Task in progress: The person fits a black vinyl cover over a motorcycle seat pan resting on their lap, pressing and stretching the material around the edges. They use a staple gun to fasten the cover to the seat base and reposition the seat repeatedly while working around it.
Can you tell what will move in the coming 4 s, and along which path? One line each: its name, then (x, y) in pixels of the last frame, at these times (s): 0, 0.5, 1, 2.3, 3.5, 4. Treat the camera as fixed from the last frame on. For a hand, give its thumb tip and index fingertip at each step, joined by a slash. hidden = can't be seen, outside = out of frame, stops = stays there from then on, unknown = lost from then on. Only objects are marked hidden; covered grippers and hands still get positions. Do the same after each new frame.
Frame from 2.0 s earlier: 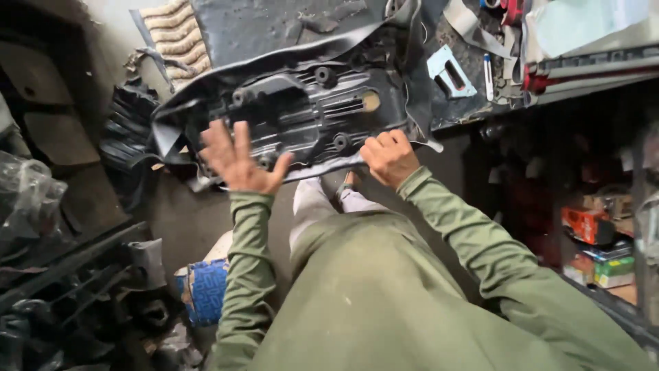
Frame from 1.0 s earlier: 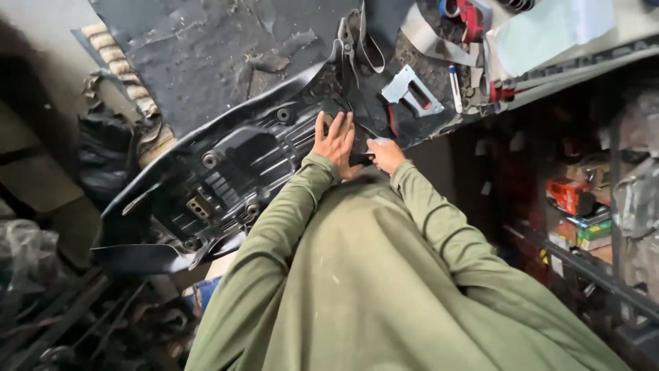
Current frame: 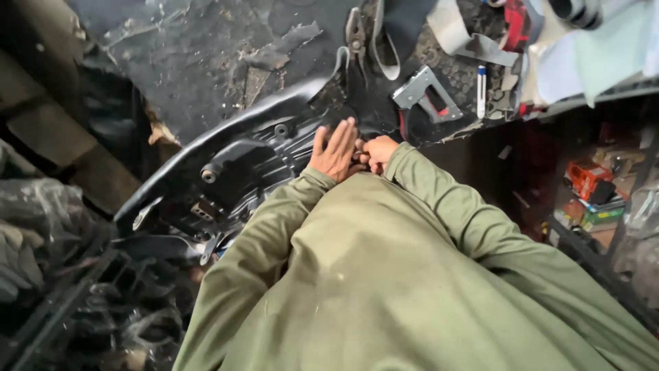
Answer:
motorcycle seat with black vinyl cover: (247, 170) (250, 167) (242, 174) (224, 169) (218, 174) (219, 171)
silver and red staple gun: (424, 98) (425, 89) (440, 108) (395, 176) (351, 180) (358, 182)
left hand: (360, 166)/(353, 129) (366, 158)/(346, 96) (361, 157)/(346, 100) (337, 185)/(326, 165) (307, 156)/(312, 139) (312, 146)/(311, 135)
right hand: (358, 142)/(358, 155) (410, 110)/(446, 85) (441, 129)/(447, 111) (394, 197)/(401, 181) (353, 184)/(359, 192) (363, 187)/(369, 184)

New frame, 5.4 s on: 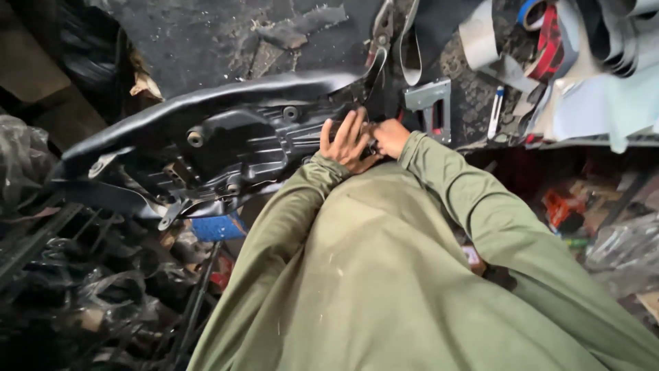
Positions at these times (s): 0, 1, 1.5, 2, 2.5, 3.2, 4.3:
motorcycle seat with black vinyl cover: (227, 144) (230, 138) (228, 141) (234, 128) (244, 131) (237, 139) (230, 142)
silver and red staple gun: (428, 108) (428, 108) (428, 108) (443, 94) (420, 133) (406, 129) (395, 149)
left hand: (379, 151)/(365, 123) (368, 145)/(365, 144) (370, 139)/(372, 128) (369, 131)/(373, 123) (368, 132)/(376, 126) (388, 157)/(374, 129) (368, 149)/(367, 141)
right hand: (367, 126)/(369, 141) (380, 116)/(379, 133) (376, 150)/(385, 140) (406, 116)/(424, 105) (423, 151)/(420, 136) (396, 149)/(407, 143) (398, 162)/(397, 150)

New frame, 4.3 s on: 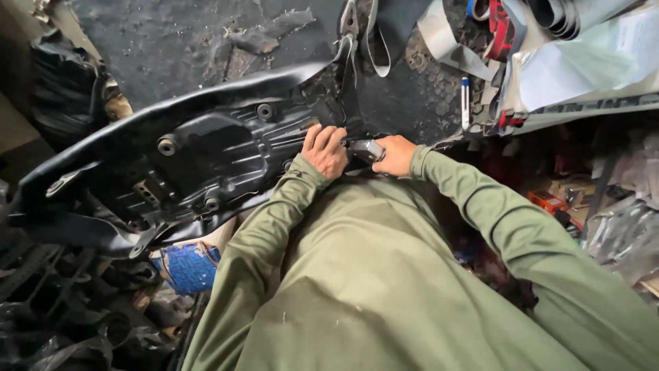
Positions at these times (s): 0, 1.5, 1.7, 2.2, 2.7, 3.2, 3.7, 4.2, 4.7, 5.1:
motorcycle seat with black vinyl cover: (201, 157) (196, 164) (195, 166) (202, 159) (205, 150) (201, 155) (210, 154) (200, 168) (182, 158) (169, 166)
silver and red staple gun: (368, 150) (356, 171) (375, 154) (373, 131) (379, 134) (372, 130) (405, 86) (359, 141) stops
left hand: (342, 155)/(340, 147) (318, 161)/(314, 105) (324, 150)/(303, 102) (331, 140)/(311, 102) (330, 134)/(310, 97) (330, 135)/(310, 100) (332, 132)/(312, 98) (316, 112)/(292, 78) (301, 106)/(303, 95) (301, 108)/(291, 99)
right hand: (374, 167)/(372, 157) (361, 189)/(369, 180) (385, 176)/(385, 164) (396, 140)/(386, 129) (401, 150)/(387, 139) (366, 145)/(374, 142) (387, 117)/(407, 95) (328, 91)/(331, 83) (338, 105)/(344, 102) (336, 111)/(340, 111)

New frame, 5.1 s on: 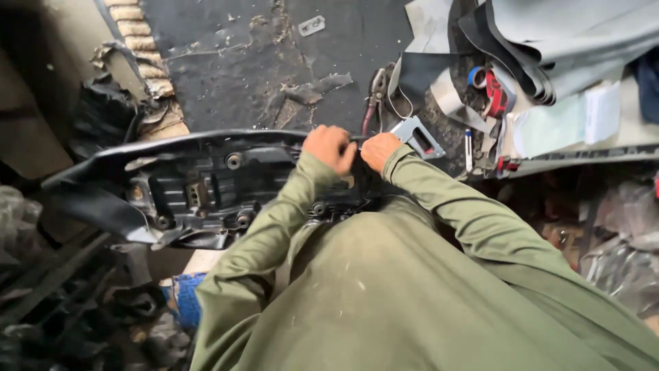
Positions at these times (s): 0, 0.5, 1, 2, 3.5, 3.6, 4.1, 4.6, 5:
motorcycle seat with black vinyl cover: (227, 185) (238, 182) (231, 185) (233, 182) (213, 191) (210, 186) (206, 196) (216, 194) (215, 198)
silver and red staple gun: (417, 138) (417, 138) (420, 143) (427, 151) (375, 119) (377, 116) (378, 131) (370, 124) (375, 134)
left hand: (354, 147)/(346, 139) (356, 140)/(353, 136) (361, 145)/(356, 139) (360, 136)/(356, 125) (341, 156)/(347, 143) (342, 147)/(343, 135) (332, 159)/(318, 139) (331, 154)/(326, 142) (326, 149)/(332, 138)
right hand: (372, 154)/(375, 155) (363, 152)/(375, 151) (367, 145)/(364, 137) (415, 162)/(422, 146) (362, 152)/(371, 140) (364, 150)/(371, 139) (380, 143)/(375, 132) (363, 148)/(365, 137) (386, 149)/(374, 132)

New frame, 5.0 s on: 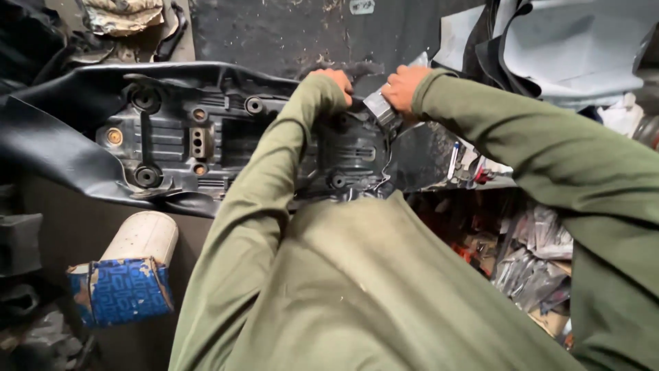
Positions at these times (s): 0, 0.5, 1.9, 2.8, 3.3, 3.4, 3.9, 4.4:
motorcycle seat with black vinyl cover: (206, 137) (213, 136) (309, 126) (299, 106) (282, 112) (291, 111) (277, 104) (288, 107)
silver and red staple gun: (393, 98) (387, 82) (444, 143) stops
left hand: (346, 102)/(350, 95) (348, 101)/(353, 94) (406, 117)/(409, 86) (409, 117)/(413, 111) (397, 116)/(411, 98) (402, 112)/(414, 96) (393, 123)/(405, 113) (391, 125)/(406, 111)
right hand: (405, 112)/(395, 95) (382, 102)/(382, 97) (410, 107)/(412, 97) (393, 133)/(395, 134) (395, 137)/(397, 130) (398, 131)/(399, 126) (389, 141)/(394, 147) (381, 141)/(384, 145)

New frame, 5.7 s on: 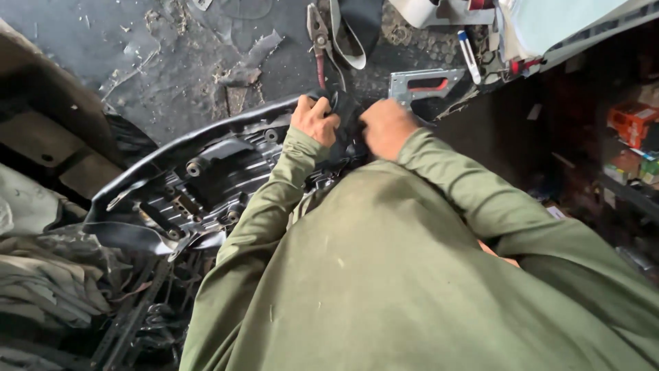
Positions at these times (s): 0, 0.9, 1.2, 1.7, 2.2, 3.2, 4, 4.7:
motorcycle seat with black vinyl cover: (227, 173) (218, 176) (211, 170) (205, 175) (205, 193) (199, 185) stops
silver and red staple gun: (424, 89) (370, 92) (369, 97) (365, 78) (356, 85) (354, 68) (364, 79) (336, 54)
left hand: (331, 127)/(336, 124) (329, 123)/(332, 122) (328, 119)/(330, 118) (326, 125)/(327, 122) (320, 123)/(325, 119) (314, 93)/(300, 101) (324, 105)/(319, 110) (321, 127)/(308, 115)
right hand: (367, 132)/(365, 119) (380, 117)/(369, 101) (371, 119)/(366, 105) (379, 105)/(365, 90) (376, 109)/(356, 91) (372, 92)/(350, 77) (359, 99)/(361, 87) (343, 88)/(336, 69)

